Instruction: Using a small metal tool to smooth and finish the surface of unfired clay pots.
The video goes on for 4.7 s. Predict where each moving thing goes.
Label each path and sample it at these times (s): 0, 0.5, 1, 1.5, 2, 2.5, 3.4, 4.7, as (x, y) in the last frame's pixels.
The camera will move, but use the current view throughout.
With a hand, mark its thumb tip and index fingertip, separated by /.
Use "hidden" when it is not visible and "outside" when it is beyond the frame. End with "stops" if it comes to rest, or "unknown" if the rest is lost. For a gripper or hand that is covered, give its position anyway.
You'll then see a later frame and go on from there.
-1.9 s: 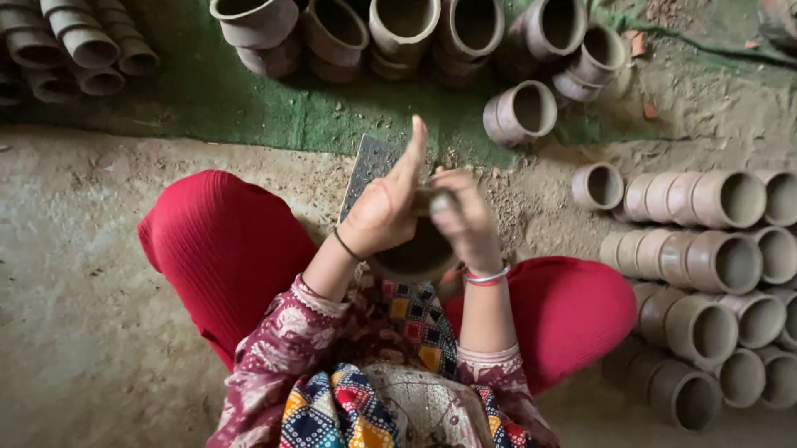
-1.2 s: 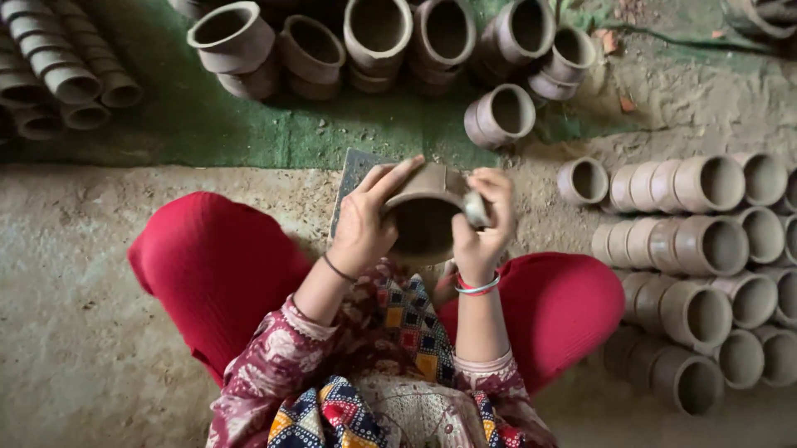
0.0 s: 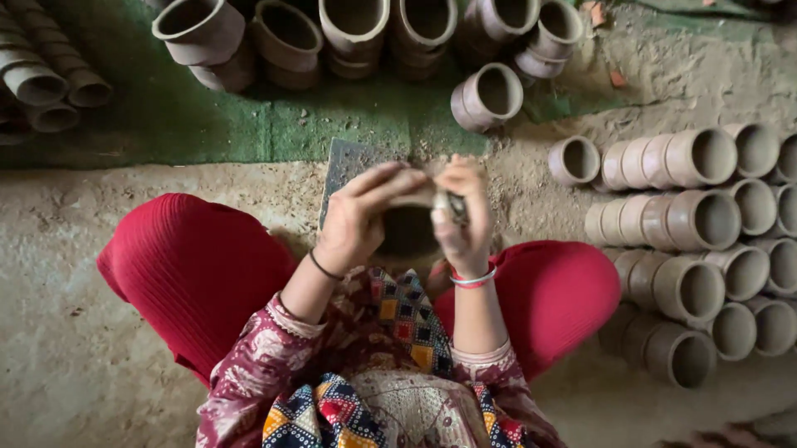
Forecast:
unfired clay pot with flared rim: (405, 214) (405, 205) (413, 210) (402, 210) (414, 214) (393, 242) (420, 206) (410, 226)
small metal ring tool: (452, 208) (490, 210) (467, 206) (504, 226) (465, 258) (406, 236) (482, 212) (460, 226)
left hand: (374, 209)/(412, 174) (358, 200)/(357, 133) (368, 209)/(370, 151) (361, 212)/(355, 151) (385, 191)/(397, 140) (401, 230)/(415, 143) (376, 213)/(396, 147) (374, 220)/(401, 162)
right hand: (439, 210)/(444, 183) (500, 220)/(489, 187) (467, 216)/(469, 179) (511, 245)/(501, 203) (459, 281)/(470, 231) (394, 246)/(398, 208) (475, 219)/(482, 182) (459, 232)/(461, 202)

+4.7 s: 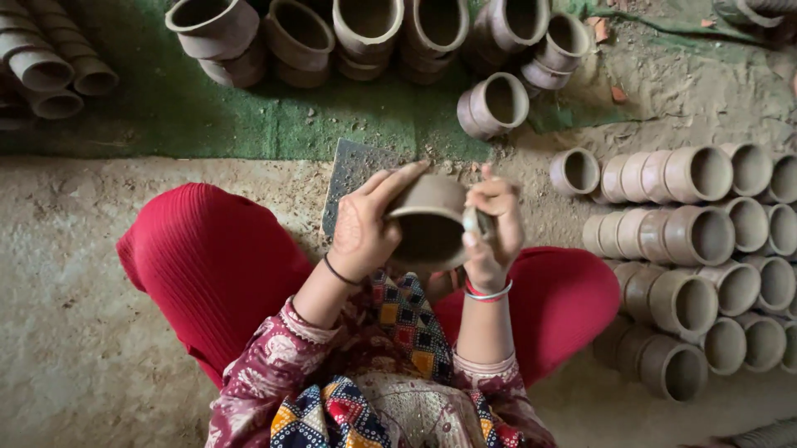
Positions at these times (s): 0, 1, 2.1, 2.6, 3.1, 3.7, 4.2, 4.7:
unfired clay pot with flared rim: (426, 221) (453, 207) (430, 242) (437, 226) (418, 210) stops
small metal ring tool: (476, 224) hidden (505, 217) (503, 208) (446, 235) (454, 259) (436, 250) (428, 231)
left hand: (388, 214)/(421, 157) (418, 213)/(425, 212) (402, 214)/(386, 237) (430, 223)/(413, 239) (416, 203)/(415, 225) (396, 186)/(400, 210) (376, 170)/(379, 213) (396, 178)/(406, 210)
right hand: (475, 229)/(478, 200) (486, 195)/(480, 172) (488, 248)/(489, 229) (497, 216)/(511, 178) (414, 242)/(457, 201) (421, 262)/(449, 225) (409, 258)/(440, 216) (407, 251)/(440, 202)

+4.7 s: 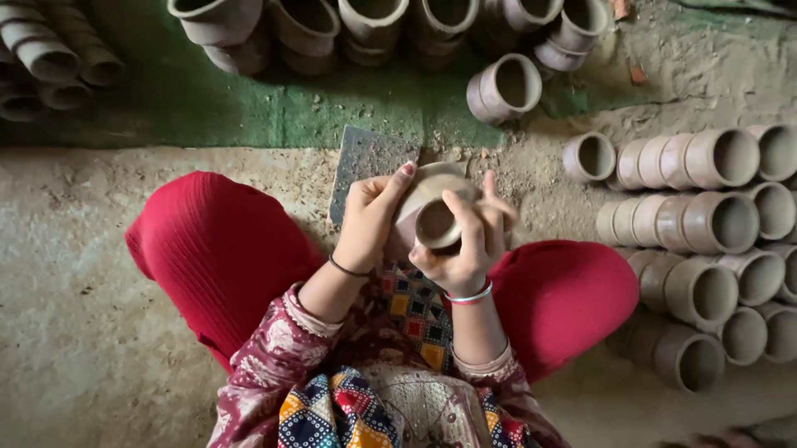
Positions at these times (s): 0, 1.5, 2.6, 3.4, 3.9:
unfired clay pot with flared rim: (430, 207) (453, 195) (433, 204) (434, 209) (469, 196)
small metal ring tool: (437, 225) hidden (450, 222) (443, 249) hidden
left hand: (406, 169)/(416, 202) (413, 196)/(397, 213) (421, 204)/(428, 195) (401, 171)/(410, 196) (430, 212)/(452, 197)
right hand: (415, 246)/(450, 195) (500, 193)/(476, 171) (422, 220)/(459, 187) (421, 249)/(448, 217) (507, 197)/(480, 166)

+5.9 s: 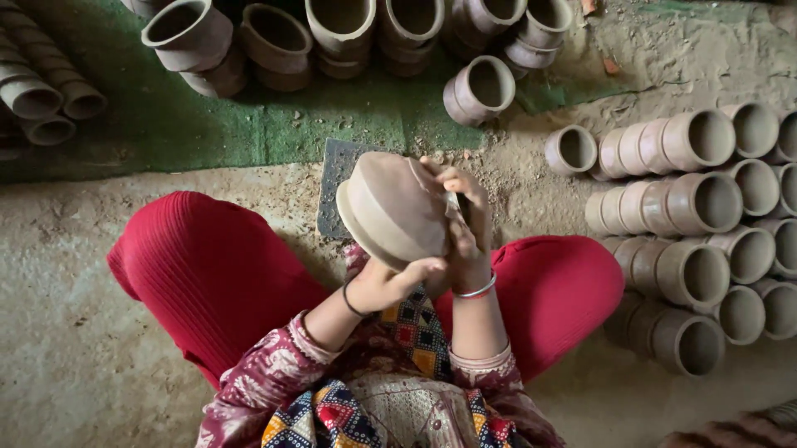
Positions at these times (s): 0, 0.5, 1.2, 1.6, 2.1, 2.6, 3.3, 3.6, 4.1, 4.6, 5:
unfired clay pot with flared rim: (395, 212) (405, 214) (394, 216) (389, 214) (387, 206) (392, 209) (385, 197) (350, 175) (369, 181) (370, 192) (370, 185)
small metal ring tool: (457, 208) (460, 215) (463, 225) (454, 218) (507, 198) (468, 179) (396, 208) (343, 247) (449, 213) (420, 217) (402, 209)
left hand: (426, 269)/(438, 259) (416, 255)/(426, 226) (388, 265)/(414, 232) (418, 280)/(431, 269) (380, 273)/(401, 225) (341, 195)/(383, 198) (327, 187)/(353, 183) (289, 168)/(330, 152) (295, 169)/(336, 149) (304, 169)/(343, 152) (294, 170)/(347, 145)
right hand: (452, 217)/(447, 186) (471, 211)/(463, 177) (455, 237)/(450, 206) (453, 230)/(445, 199) (501, 204)/(510, 163) (485, 201)/(488, 146) (362, 229)/(402, 180) (331, 262)/(359, 217) (433, 241)/(465, 181) (392, 237)/(426, 184) (381, 241)/(418, 175)

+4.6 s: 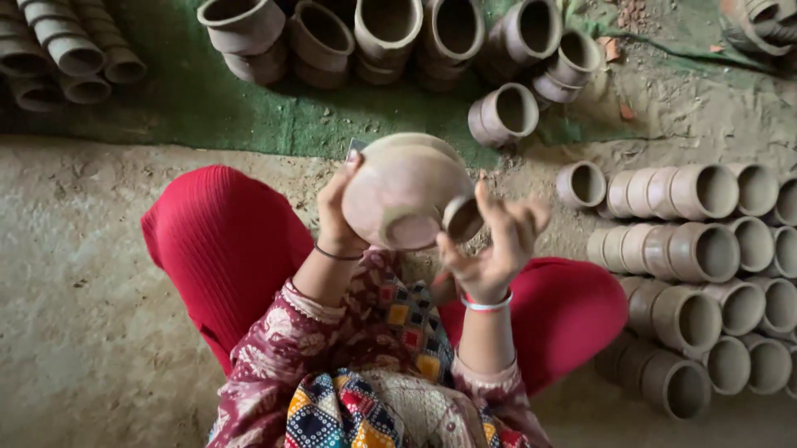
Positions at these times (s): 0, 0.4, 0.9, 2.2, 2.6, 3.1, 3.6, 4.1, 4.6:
unfired clay pot with flared rim: (406, 192) (406, 185) (408, 189) (355, 134) (373, 149) (371, 157) (440, 208) (432, 214) (426, 226)
small metal ring tool: (462, 220) (453, 209) (466, 229) (384, 230) (432, 175) (443, 218) (515, 183) (442, 229) (464, 235)
left hand: (350, 159)/(385, 150) (340, 159)/(390, 144) (345, 158)/(391, 151) (324, 162)/(361, 139) (324, 157)/(357, 128) (320, 154)/(353, 128) (407, 222)/(404, 230) (417, 213)/(411, 222) (412, 227)/(382, 240)
right hand: (432, 235)/(471, 189) (430, 235)/(472, 179) (432, 239)/(475, 194) (366, 243)/(406, 203) (411, 195)/(453, 139) (443, 221)/(443, 201) (533, 192)/(510, 160) (412, 235)/(445, 196) (436, 239)/(470, 200)

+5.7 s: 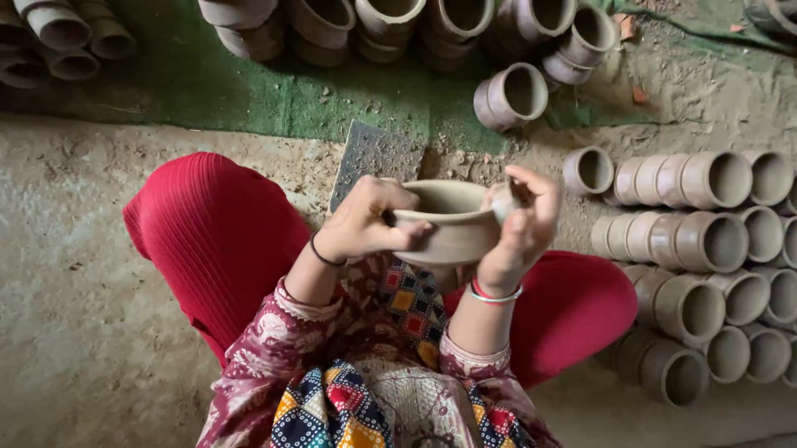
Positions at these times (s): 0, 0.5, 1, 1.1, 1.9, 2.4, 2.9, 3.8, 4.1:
unfired clay pot with flared rim: (442, 223) (420, 205) (420, 205) (428, 208) (429, 224) (437, 231) (427, 215) (416, 200) (423, 202)
small metal ring tool: (506, 202) (424, 239) (437, 261) (473, 266) (469, 241) (496, 185) (492, 203) (433, 234) (485, 230)
left hand: (422, 230)/(406, 223) (407, 184)/(401, 211) (400, 183)/(393, 216) (391, 181)/(390, 215) (380, 195)/(365, 227) (391, 232)/(365, 237) (424, 225)/(402, 224) (391, 174)/(383, 216) (378, 168)/(376, 212)
right hand: (527, 211)/(515, 168) (396, 247)/(430, 204) (411, 264)/(437, 220) (439, 283)/(459, 229) (451, 272)/(482, 215) (538, 184)/(499, 161) (495, 217)/(496, 176) (404, 242)/(440, 201) (474, 254)/(483, 202)

